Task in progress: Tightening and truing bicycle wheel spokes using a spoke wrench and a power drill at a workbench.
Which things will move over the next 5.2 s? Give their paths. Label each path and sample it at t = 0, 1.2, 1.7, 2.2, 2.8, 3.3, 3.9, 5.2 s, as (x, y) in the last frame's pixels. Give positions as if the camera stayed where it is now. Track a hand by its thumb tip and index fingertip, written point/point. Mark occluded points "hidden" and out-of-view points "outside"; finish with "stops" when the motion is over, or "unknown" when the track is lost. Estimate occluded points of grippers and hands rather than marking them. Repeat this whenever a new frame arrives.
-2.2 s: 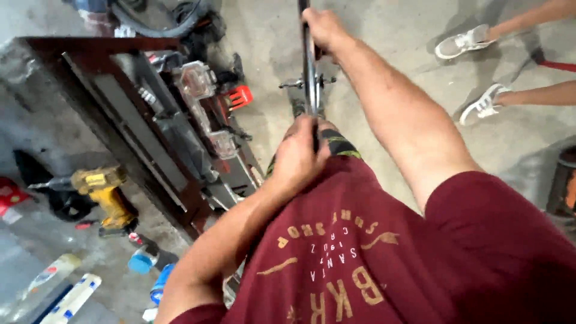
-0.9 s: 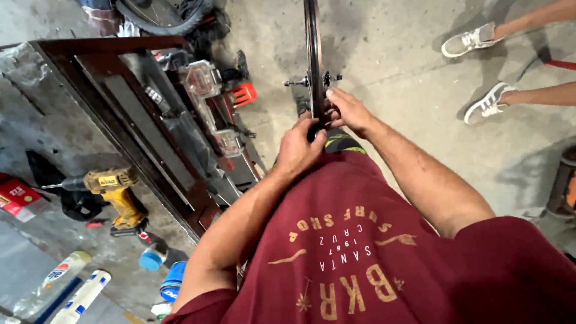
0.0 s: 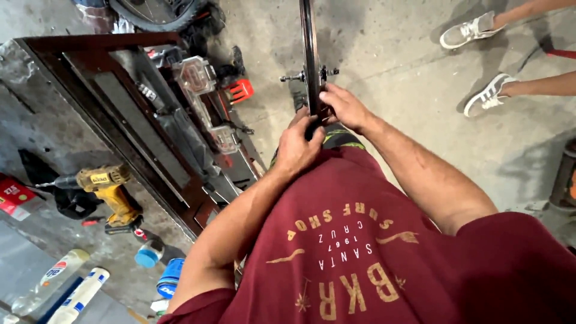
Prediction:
bicycle wheel without tire: (311, 68) (306, 73) (315, 66) (303, 61) (313, 72) (312, 61) (327, 58) (326, 65)
roll of black tape: (311, 131) (310, 139) hidden hidden (317, 149) (318, 134) (328, 132) (323, 136)
left hand: (323, 129)/(317, 115) (318, 141)/(316, 134) (325, 134)/(321, 123) (329, 72)/(311, 42) (325, 152)/(320, 131) (324, 137)/(317, 118) (342, 133)/(341, 111) (330, 139)/(327, 121)
right hand: (316, 92)/(313, 87) (300, 9)/(295, 22) (311, 116)/(316, 108) outside outside/(311, 16) (311, 59)/(324, 50) (327, 90)/(317, 113) (321, 106)/(327, 117)

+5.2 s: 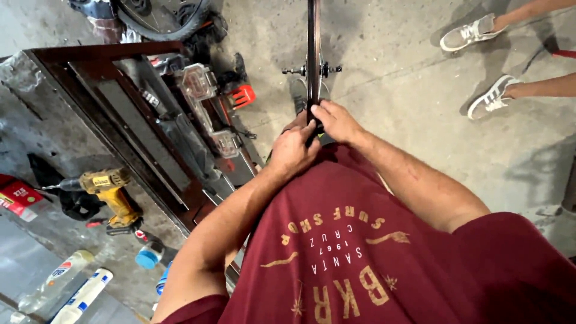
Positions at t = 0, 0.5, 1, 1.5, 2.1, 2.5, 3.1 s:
bicycle wheel without tire: (313, 67) (307, 76) (295, 68) (293, 65) (299, 64) (312, 40) outside
roll of black tape: (311, 136) (303, 70) (296, 122) (297, 106) (301, 95) (300, 84) outside
left hand: (318, 139)/(315, 121) (307, 78)/(302, 80) (305, 123)/(300, 107) (303, 112)/(298, 98) (308, 103)/(302, 90) (311, 91)/(304, 59) outside
right hand: (310, 106)/(316, 117) (303, 49)/(310, 57) (294, 67)/(291, 65) (284, 80)/(289, 52) (293, 77)/(297, 60) (306, 54)/(309, 44) outside

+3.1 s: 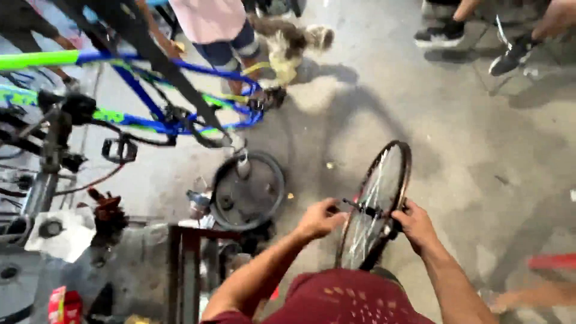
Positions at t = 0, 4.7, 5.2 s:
bicycle wheel without tire: (373, 209) (465, 192) (467, 194)
right hand: (390, 213)/(392, 204) (486, 201)/(481, 194) unknown

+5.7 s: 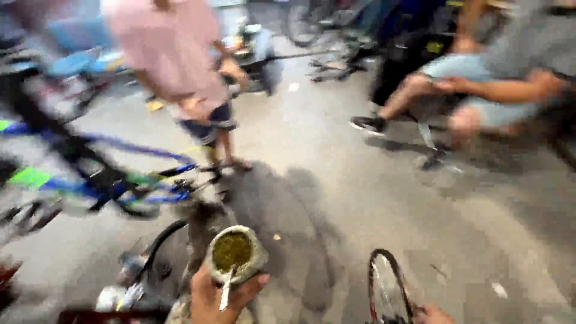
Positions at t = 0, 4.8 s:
bicycle wheel without tire: (389, 293) outside
left hand: (265, 277)/(247, 250) outside
right hand: outside/(386, 319) outside

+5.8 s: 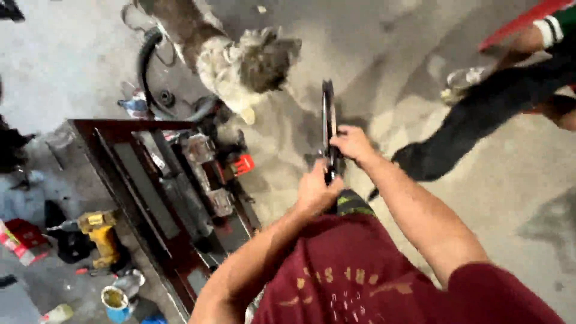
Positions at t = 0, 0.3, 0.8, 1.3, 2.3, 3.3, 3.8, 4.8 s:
bicycle wheel without tire: (329, 140) (328, 144) (328, 143) (326, 143) (341, 179) (336, 142) (335, 137) (329, 133)
roll of black tape: (329, 176) (321, 194) (323, 189) (323, 187) hidden (328, 191) (332, 191) (329, 173)
left hand: (338, 176)/(329, 163) (333, 198)/(328, 184) (330, 191)/(325, 181) (333, 194)/(328, 177) (468, 94)/(478, 43) (341, 194)/(331, 171) (337, 197)/(333, 180) (336, 176)/(328, 158)
right hand: (326, 140)/(332, 140) (319, 138)/(326, 136) (319, 147)/(329, 135) (316, 165)/(323, 169) (310, 144)/(310, 145) (329, 134)/(336, 143) (326, 132)/(334, 141) (324, 97)/(324, 109)

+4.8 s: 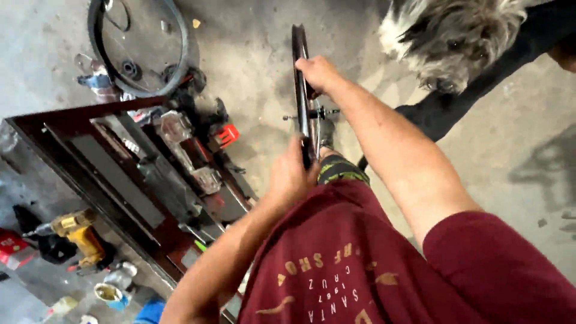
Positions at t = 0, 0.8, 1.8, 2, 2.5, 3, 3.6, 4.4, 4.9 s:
roll of black tape: (307, 155) (306, 158) (286, 144) (291, 158) (313, 178) (311, 171) (317, 164) (315, 181) (302, 176)
left hand: (314, 158)/(305, 138) (316, 161)/(311, 147) (302, 140)/(300, 122) (305, 160)/(302, 144) (322, 182)/(320, 172) (317, 173)/(314, 161) (322, 169)/(318, 149) (326, 186)/(310, 164) (312, 180)/(305, 166)
right hand: (297, 64)/(299, 78) (301, 60)/(306, 76) (301, 56)/(306, 73) (306, 57)/(310, 75) (301, 57)/(309, 74) (306, 58)/(312, 74) (309, 139)/(314, 126) (289, 62)/(295, 60) (281, 69)/(287, 67)

